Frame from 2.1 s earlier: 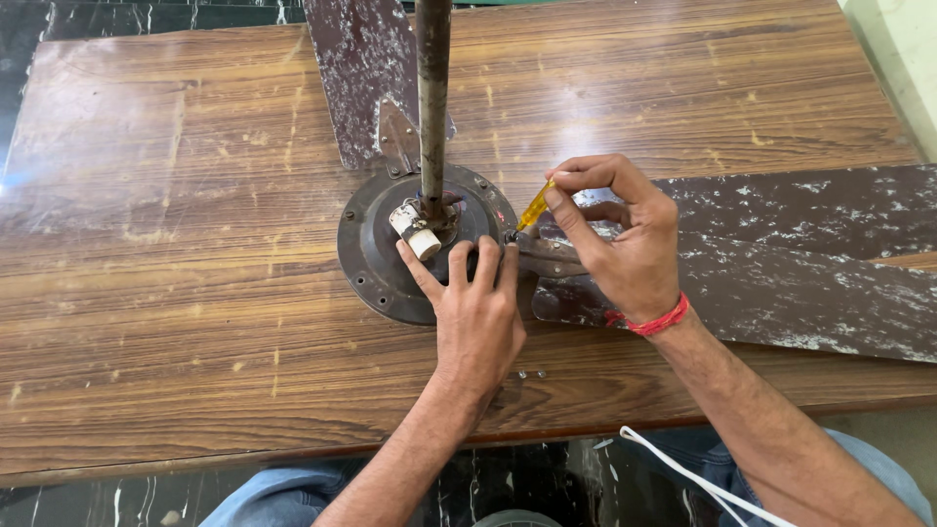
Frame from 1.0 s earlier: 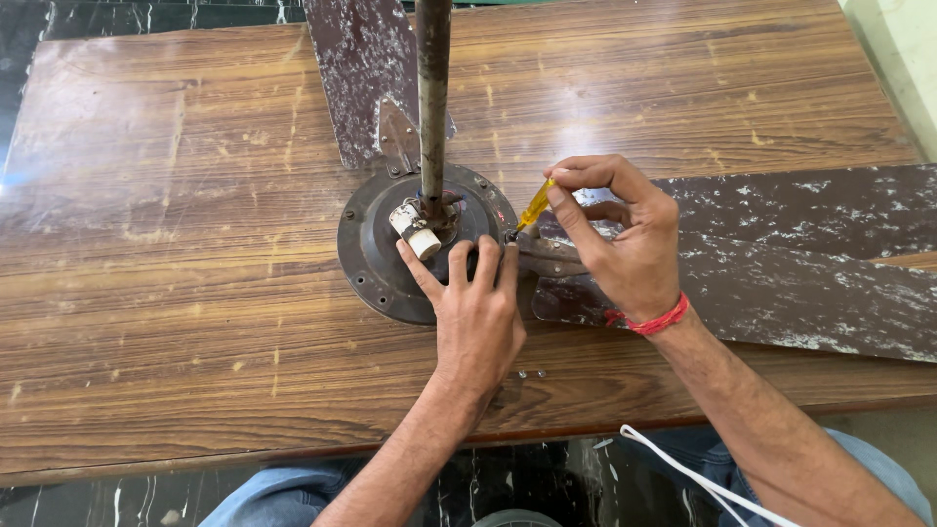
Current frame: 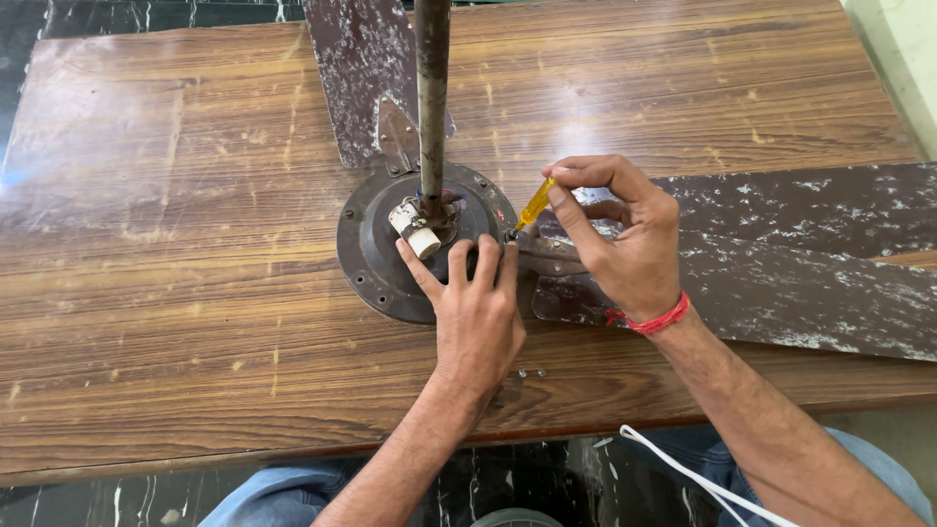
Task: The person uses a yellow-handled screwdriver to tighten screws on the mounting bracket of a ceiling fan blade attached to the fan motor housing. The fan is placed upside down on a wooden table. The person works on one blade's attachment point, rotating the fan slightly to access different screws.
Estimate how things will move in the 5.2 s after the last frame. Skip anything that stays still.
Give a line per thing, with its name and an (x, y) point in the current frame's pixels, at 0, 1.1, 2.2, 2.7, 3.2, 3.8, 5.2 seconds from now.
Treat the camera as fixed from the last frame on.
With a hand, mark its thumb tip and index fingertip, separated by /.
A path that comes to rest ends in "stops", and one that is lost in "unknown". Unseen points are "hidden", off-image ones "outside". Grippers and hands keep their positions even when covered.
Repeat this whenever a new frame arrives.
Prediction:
yellow-handled screwdriver: (536, 205) (534, 203) (534, 204) (534, 204) (534, 204) (533, 207) (526, 233)
left hand: (496, 297)/(506, 244) (496, 295)/(506, 244) (496, 296)/(506, 244) (496, 295)/(506, 244) (498, 296)/(506, 244) (497, 295)/(507, 245) (505, 324)/(503, 268)
right hand: (554, 192)/(556, 180) (554, 193)/(553, 180) (552, 193)/(554, 181) (546, 199)/(555, 181) (552, 197)/(559, 178) (550, 200)/(554, 180) (538, 219)/(543, 204)

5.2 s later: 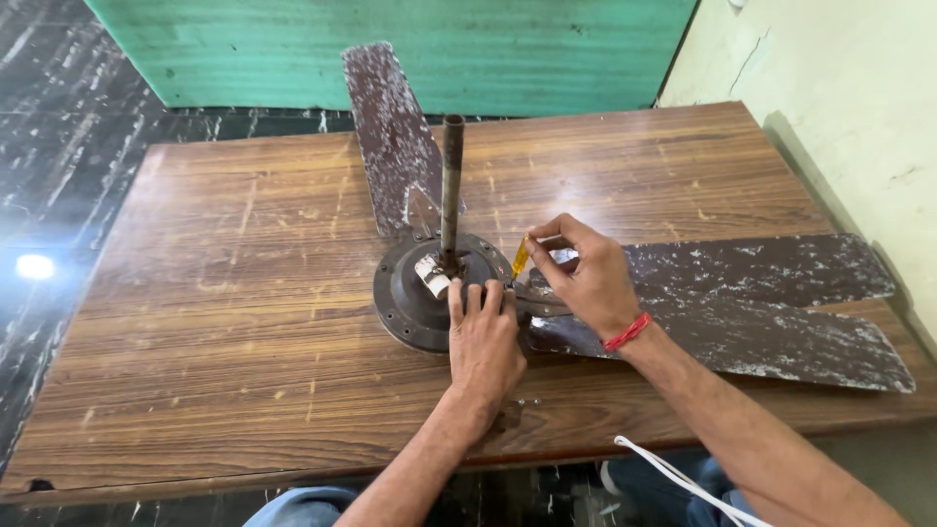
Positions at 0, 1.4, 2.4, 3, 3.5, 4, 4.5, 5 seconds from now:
left hand: (504, 339)/(502, 291) (511, 336)/(511, 301) (510, 320)/(511, 284) (511, 317)/(504, 299) stops
right hand: (529, 248)/(532, 236) (533, 256)/(540, 235) (530, 241)/(540, 226) (533, 234)/(540, 216) (532, 237)/(536, 225) (534, 232)/(539, 221) stops

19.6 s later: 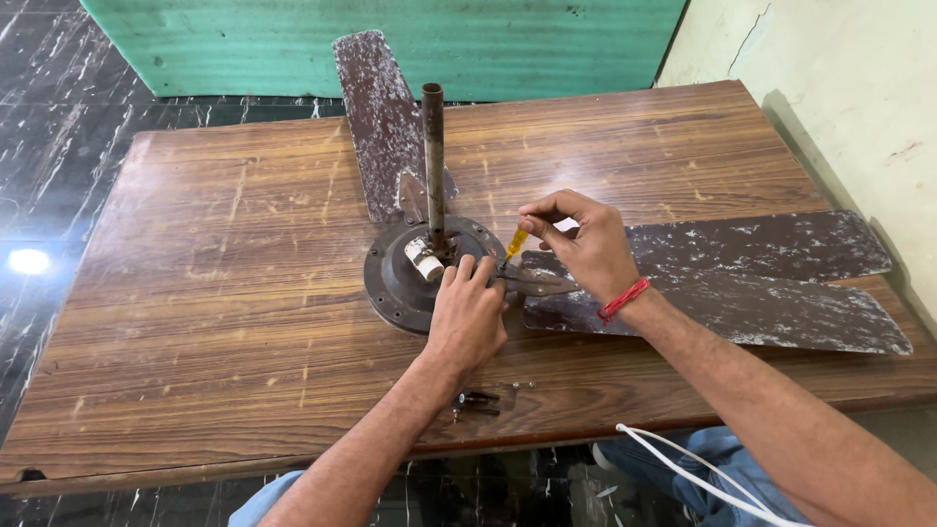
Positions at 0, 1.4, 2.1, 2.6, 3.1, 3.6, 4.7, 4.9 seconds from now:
right hand: (523, 223)/(522, 214) (521, 229)/(535, 214) (522, 233)/(520, 206) (523, 228)/(529, 207) (520, 240)/(516, 205) stops

